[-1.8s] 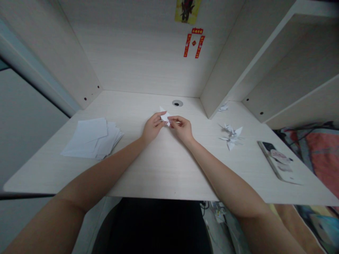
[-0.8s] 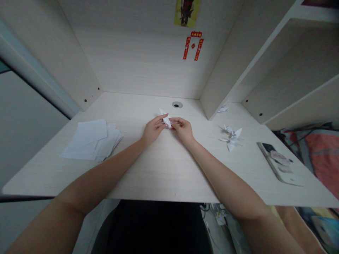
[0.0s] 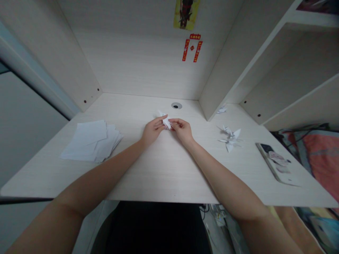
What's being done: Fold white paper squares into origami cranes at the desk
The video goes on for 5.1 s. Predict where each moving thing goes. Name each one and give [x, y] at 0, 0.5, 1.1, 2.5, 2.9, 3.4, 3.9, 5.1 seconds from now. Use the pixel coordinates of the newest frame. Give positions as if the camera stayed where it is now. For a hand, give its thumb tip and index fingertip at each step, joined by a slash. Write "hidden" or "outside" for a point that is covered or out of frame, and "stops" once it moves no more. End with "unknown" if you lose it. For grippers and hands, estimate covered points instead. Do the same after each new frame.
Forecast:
left hand: [167, 127]/[168, 117] [165, 125]/[165, 115] [165, 125]/[165, 115] [164, 124]/[162, 116] [166, 125]/[164, 117] [164, 120]/[159, 111] [167, 125]/[165, 116] [168, 129]/[164, 115]

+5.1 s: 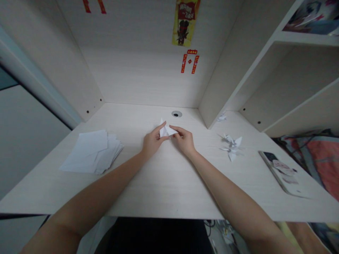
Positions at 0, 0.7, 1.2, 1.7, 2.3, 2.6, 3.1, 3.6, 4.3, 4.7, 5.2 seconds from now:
left hand: [169, 138]/[165, 124] [165, 132]/[162, 122] [165, 134]/[165, 124] [165, 134]/[167, 125] [163, 130]/[163, 121] [163, 131]/[163, 122] [163, 131]/[163, 123] [164, 132]/[165, 125] stops
right hand: [177, 136]/[169, 128] [168, 135]/[168, 125] [169, 134]/[169, 126] [170, 133]/[169, 126] [171, 132]/[169, 126] [171, 132]/[168, 127] [171, 132]/[170, 126] [173, 132]/[169, 127] [172, 130]/[173, 118] [171, 131]/[167, 127] [169, 131]/[169, 124]

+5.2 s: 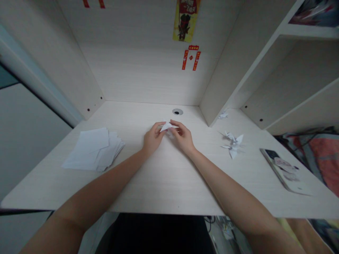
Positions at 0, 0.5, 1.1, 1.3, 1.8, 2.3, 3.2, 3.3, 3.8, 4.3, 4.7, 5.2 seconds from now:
left hand: [166, 132]/[166, 123] [167, 133]/[167, 122] [168, 132]/[168, 123] [167, 131]/[167, 123] [171, 134]/[168, 124] [167, 133]/[165, 125] [167, 132]/[166, 125] [167, 132]/[166, 125] [167, 132]/[166, 126] [167, 132]/[167, 127] [168, 133]/[169, 127] [170, 134]/[171, 129]
right hand: [170, 129]/[170, 121] [168, 131]/[167, 127] [172, 130]/[170, 126] [171, 130]/[170, 126] [173, 129]/[171, 125] [173, 129]/[171, 125] [174, 128]/[172, 126] [174, 128]/[172, 126] [174, 128]/[172, 127] [174, 128]/[172, 127] [172, 130]/[175, 119] [172, 133]/[169, 123]

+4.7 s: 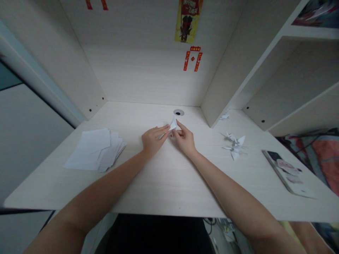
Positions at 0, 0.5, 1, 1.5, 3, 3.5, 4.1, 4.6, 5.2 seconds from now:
white origami crane: [173, 126] [172, 130] [171, 131] [169, 130] [171, 131] [171, 132] stops
right hand: [173, 130]/[177, 119] [173, 133]/[171, 123] [171, 133]/[171, 123] [171, 133]/[170, 124] [173, 133]/[171, 130] stops

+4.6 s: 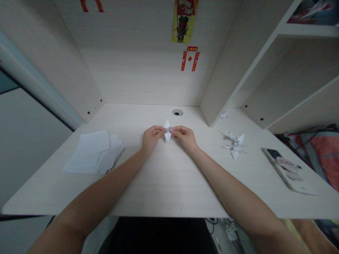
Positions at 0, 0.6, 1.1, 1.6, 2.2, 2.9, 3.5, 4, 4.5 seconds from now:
white origami crane: [168, 131] [168, 131] [168, 132] [169, 133] [168, 135] [167, 136] [168, 138] stops
right hand: [171, 131]/[172, 130] [171, 131]/[172, 131] [171, 130]/[172, 129] [171, 131]/[172, 126] [169, 132]/[168, 129] [168, 135]/[167, 136] [166, 137]/[167, 140] [165, 138]/[166, 140] [165, 138]/[168, 142]

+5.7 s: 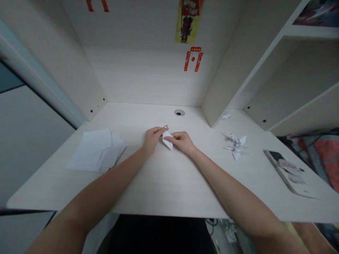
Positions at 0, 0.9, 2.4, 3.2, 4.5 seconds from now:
white origami crane: [167, 139] [167, 138] [162, 137] [172, 126] [169, 128]
left hand: [167, 128]/[167, 132] [164, 125]/[169, 128] [161, 124]/[164, 126] [170, 129]/[170, 133] [170, 131]/[169, 125]
right hand: [166, 138]/[169, 144] [166, 138]/[167, 143] [164, 146]/[167, 151] [169, 135]/[168, 140] [172, 132]/[171, 124]

